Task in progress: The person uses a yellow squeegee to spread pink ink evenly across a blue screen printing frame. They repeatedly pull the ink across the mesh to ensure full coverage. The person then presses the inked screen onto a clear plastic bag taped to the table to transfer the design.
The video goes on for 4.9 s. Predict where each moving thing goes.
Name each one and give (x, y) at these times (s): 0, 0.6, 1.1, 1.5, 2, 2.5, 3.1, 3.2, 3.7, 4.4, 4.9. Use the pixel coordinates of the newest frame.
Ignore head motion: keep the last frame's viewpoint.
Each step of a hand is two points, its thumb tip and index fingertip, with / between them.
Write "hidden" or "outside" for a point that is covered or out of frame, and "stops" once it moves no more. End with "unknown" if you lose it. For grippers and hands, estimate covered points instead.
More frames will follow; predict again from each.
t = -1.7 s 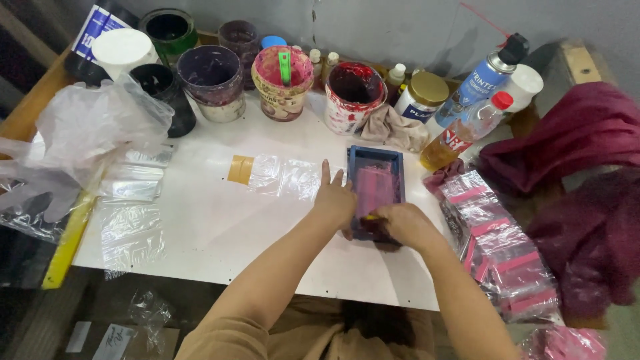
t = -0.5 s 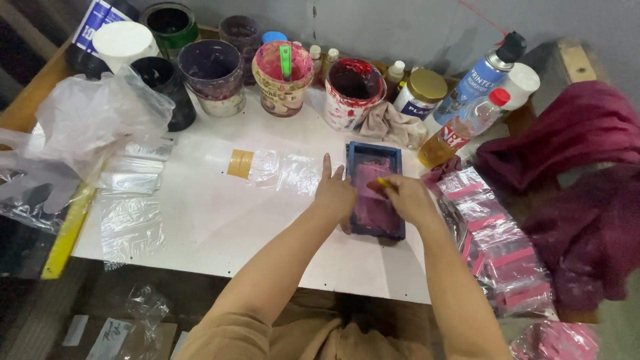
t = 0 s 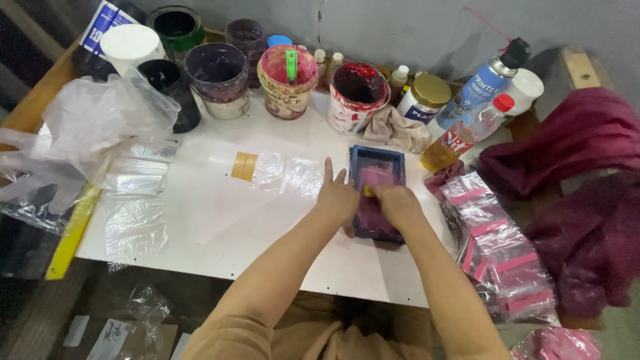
blue screen printing frame: (378, 194) (374, 196) (374, 196) (372, 196) (372, 195) (375, 193) (376, 191) (377, 191) (376, 191) (379, 190) (404, 181)
yellow squeegee: (372, 191) (383, 218) (379, 231) (379, 231) (373, 226) hidden hidden hidden hidden hidden hidden
left hand: (350, 227)/(355, 196) (357, 212)/(348, 180) (340, 194)/(332, 176) (339, 194)/(329, 177) (339, 196)/(330, 178) stops
right hand: (381, 195)/(375, 195) (386, 222)/(379, 212) (384, 201)/(420, 178) (342, 193)/(388, 169) (368, 227)/(371, 227) (357, 236)/(359, 227) (358, 236)/(359, 227) (358, 235)/(359, 227) (359, 234)/(360, 227) (360, 233)/(363, 226) (411, 228)/(412, 220)

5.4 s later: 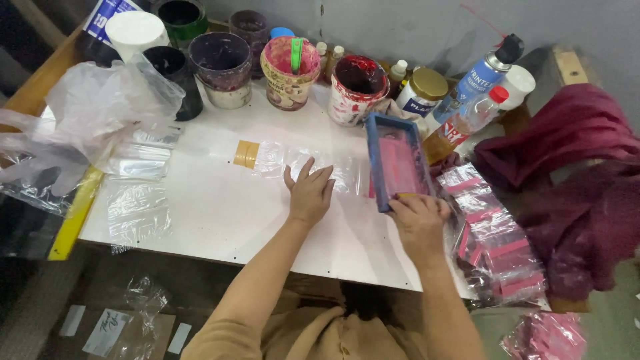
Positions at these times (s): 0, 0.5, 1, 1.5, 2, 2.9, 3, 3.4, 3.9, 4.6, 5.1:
blue screen printing frame: (399, 163) (351, 165) (339, 168) (340, 169) (342, 168) (343, 171) stops
yellow squeegee: (405, 196) (358, 204) (340, 205) (338, 204) (339, 202) (341, 207) stops
left hand: (333, 180)/(332, 169) (336, 190)/(324, 179) (316, 178)/(311, 172) (318, 176)/(314, 169) (316, 175)/(312, 168) (318, 180)/(315, 173) (319, 181)/(315, 173) (320, 182)/(316, 176) (320, 182)/(314, 176) stops
right hand: (388, 211)/(390, 202) (337, 214)/(332, 209) (398, 207)/(399, 200) (398, 191)/(398, 188) stops

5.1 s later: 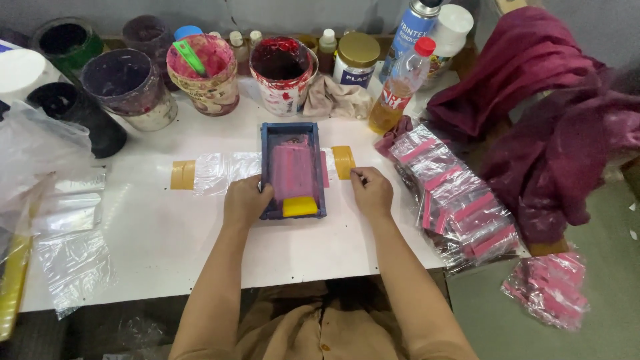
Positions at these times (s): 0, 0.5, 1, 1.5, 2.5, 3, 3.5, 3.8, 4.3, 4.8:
yellow squeegee: (299, 206) (301, 206) (300, 205) (301, 203) (303, 206) (301, 188) (305, 171) (296, 141) (297, 149) (298, 191)
left hand: (268, 186)/(262, 180) (240, 173)/(242, 167) (245, 173)/(248, 157) (249, 174)/(251, 160) (276, 197)/(276, 171) (274, 187)/(272, 164) (287, 217)/(263, 163) stops
right hand: (353, 174)/(352, 172) (354, 174)/(352, 171) (294, 221)/(295, 208) (289, 230)/(284, 209) (298, 218)/(295, 207) (298, 189)/(292, 187) (303, 175)/(295, 170) (293, 144)/(289, 139) (297, 148)/(293, 147) (300, 194)/(297, 197)

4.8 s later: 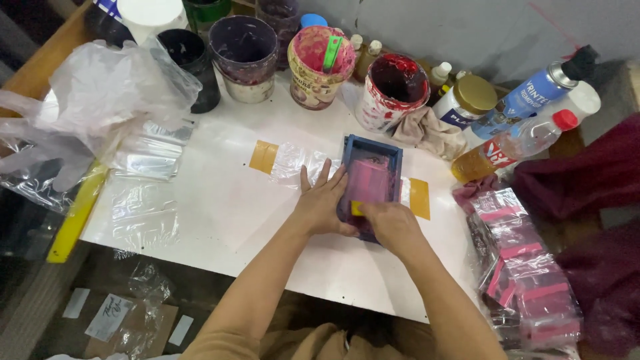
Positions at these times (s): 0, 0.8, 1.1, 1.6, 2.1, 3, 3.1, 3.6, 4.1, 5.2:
yellow squeegee: (359, 209) (365, 199) (366, 209) (365, 170) (362, 200) (358, 218) (361, 212) (366, 167) (367, 167) (364, 196)
left hand: (358, 235)/(348, 175) (358, 233)/(348, 175) (358, 234)/(349, 175) (359, 235)/(348, 176) (360, 235)/(349, 177) (359, 235)/(350, 178) (360, 236)/(350, 178) (359, 233)/(350, 177) (340, 208)/(349, 156) (341, 214)/(352, 160)
right hand: (369, 216)/(363, 216) (374, 208)/(368, 205) (376, 212)/(370, 207) (373, 174)/(368, 170) (373, 202)/(368, 199) (370, 226)/(361, 223) (373, 214)/(365, 210) (373, 171)/(368, 168) (375, 169)/(368, 166) (377, 200)/(367, 195)

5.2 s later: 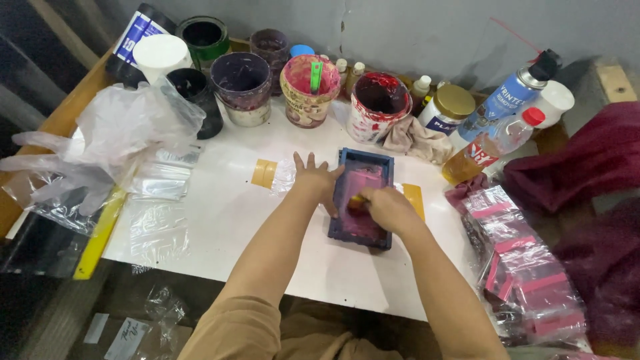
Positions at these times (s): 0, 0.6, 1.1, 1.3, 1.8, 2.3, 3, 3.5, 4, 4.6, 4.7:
yellow squeegee: (358, 201) (348, 206) (365, 172) (362, 184) (360, 200) (354, 187) (359, 172) (353, 225) (361, 173) (355, 220) (358, 207)
right hand: (370, 204)/(361, 200) (362, 211)/(351, 208) (373, 175)/(369, 172) (370, 187)/(366, 185) (371, 205)/(368, 202) (361, 188)/(354, 187) (368, 175)/(367, 174) (365, 235)/(359, 227) (367, 176)/(364, 172) (368, 226)/(359, 219) (370, 209)/(364, 205)

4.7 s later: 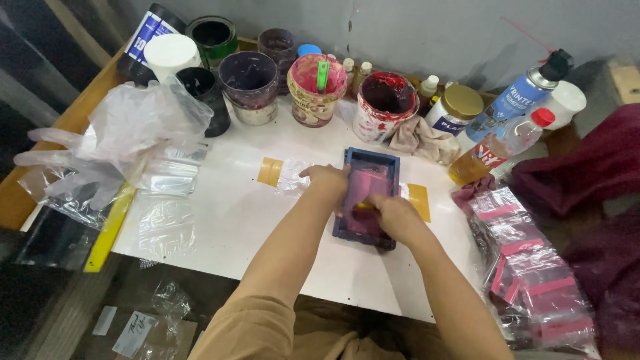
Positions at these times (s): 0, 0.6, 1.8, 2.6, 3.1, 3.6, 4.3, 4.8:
yellow squeegee: (364, 206) (362, 209) (361, 199) (365, 179) (362, 218) (363, 179) (370, 176) (362, 190)
right hand: (377, 209)/(370, 204) (378, 216)/(367, 209) (375, 203)/(366, 197) (375, 181)/(368, 178) (378, 222)/(367, 217) (371, 180)/(368, 179) (378, 182)/(376, 176) (372, 191)/(365, 191)

